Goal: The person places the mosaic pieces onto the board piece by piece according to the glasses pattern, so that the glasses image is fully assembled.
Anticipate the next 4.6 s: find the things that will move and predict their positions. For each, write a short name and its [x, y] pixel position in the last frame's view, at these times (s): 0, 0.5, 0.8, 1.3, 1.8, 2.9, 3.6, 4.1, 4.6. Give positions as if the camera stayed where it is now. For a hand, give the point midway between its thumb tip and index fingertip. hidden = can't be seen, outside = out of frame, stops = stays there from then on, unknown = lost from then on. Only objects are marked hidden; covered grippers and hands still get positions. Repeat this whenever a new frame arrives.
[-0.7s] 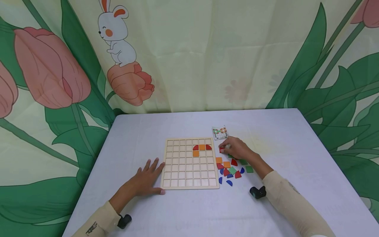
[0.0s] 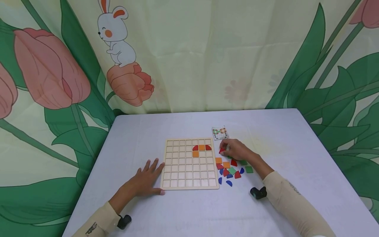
red quarter-circle mosaic piece: [223, 149] [221, 149] [217, 150] [211, 154] [203, 158] [195, 160] stops
right hand: [223, 153] [221, 153] [216, 154] [212, 157] [204, 160] [199, 162] [199, 162] [203, 159] [217, 157]

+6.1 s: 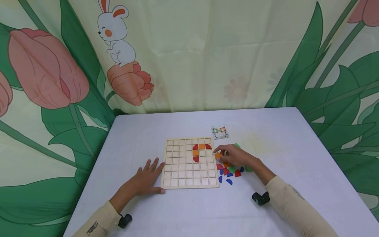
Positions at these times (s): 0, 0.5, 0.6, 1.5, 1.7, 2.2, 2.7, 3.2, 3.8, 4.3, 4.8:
orange square mosaic piece: [219, 156] [217, 156] [217, 156] [212, 158] [211, 158] [208, 158] [206, 158] [205, 158] stops
right hand: [218, 158] [217, 158] [217, 158] [213, 160] [212, 160] [211, 159] [208, 159] [207, 159] [204, 161] [204, 161] [208, 158]

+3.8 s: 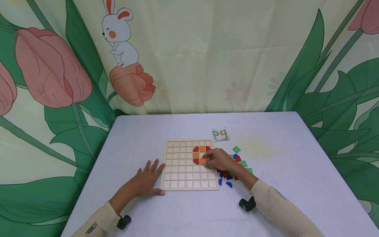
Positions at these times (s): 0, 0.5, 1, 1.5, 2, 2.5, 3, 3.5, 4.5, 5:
red quarter-circle mosaic piece: [219, 170] [219, 170] [219, 170] [219, 170] [219, 170] [219, 168] [220, 166] [219, 160] [214, 159] [212, 159]
right hand: [204, 162] [205, 163] [208, 160] [219, 156] [220, 167] [219, 170] [219, 170] [219, 164] [214, 161] [213, 160]

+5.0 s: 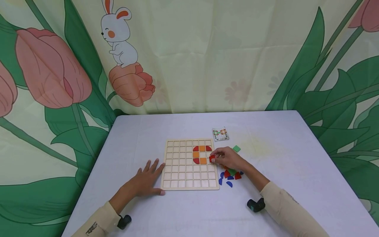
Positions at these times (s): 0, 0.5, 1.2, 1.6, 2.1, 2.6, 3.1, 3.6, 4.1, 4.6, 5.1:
orange square mosaic piece: [227, 166] [227, 166] [227, 166] [227, 166] [227, 166] [227, 166] [227, 166] [226, 165] [227, 165] [225, 162] [222, 158]
right hand: [213, 159] [212, 160] [210, 161] [210, 162] [211, 162] [212, 159] [224, 162] [226, 166] [226, 168] [224, 164] [221, 160]

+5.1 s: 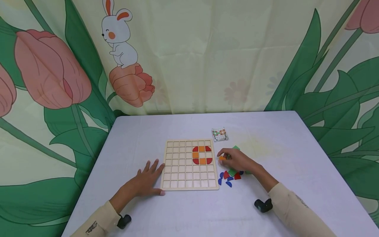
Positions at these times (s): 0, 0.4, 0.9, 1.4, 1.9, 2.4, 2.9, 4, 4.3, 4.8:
orange square mosaic piece: [222, 159] [220, 157] [214, 155] [211, 155] stops
right hand: [221, 161] [219, 159] [216, 156] [213, 156] [211, 156] [210, 156] [210, 155] [226, 158] [237, 166] [243, 174]

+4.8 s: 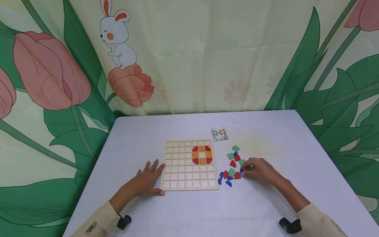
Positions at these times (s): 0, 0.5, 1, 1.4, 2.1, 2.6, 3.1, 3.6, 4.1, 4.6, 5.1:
blue semicircle mosaic piece: [242, 170] [242, 170] [240, 170] [238, 169] [225, 166] [213, 166] [212, 167] [212, 168] stops
right hand: [243, 173] [242, 173] [240, 173] [239, 172] [226, 167] [213, 168] [211, 169] [214, 170] [212, 170] [217, 164] [237, 155]

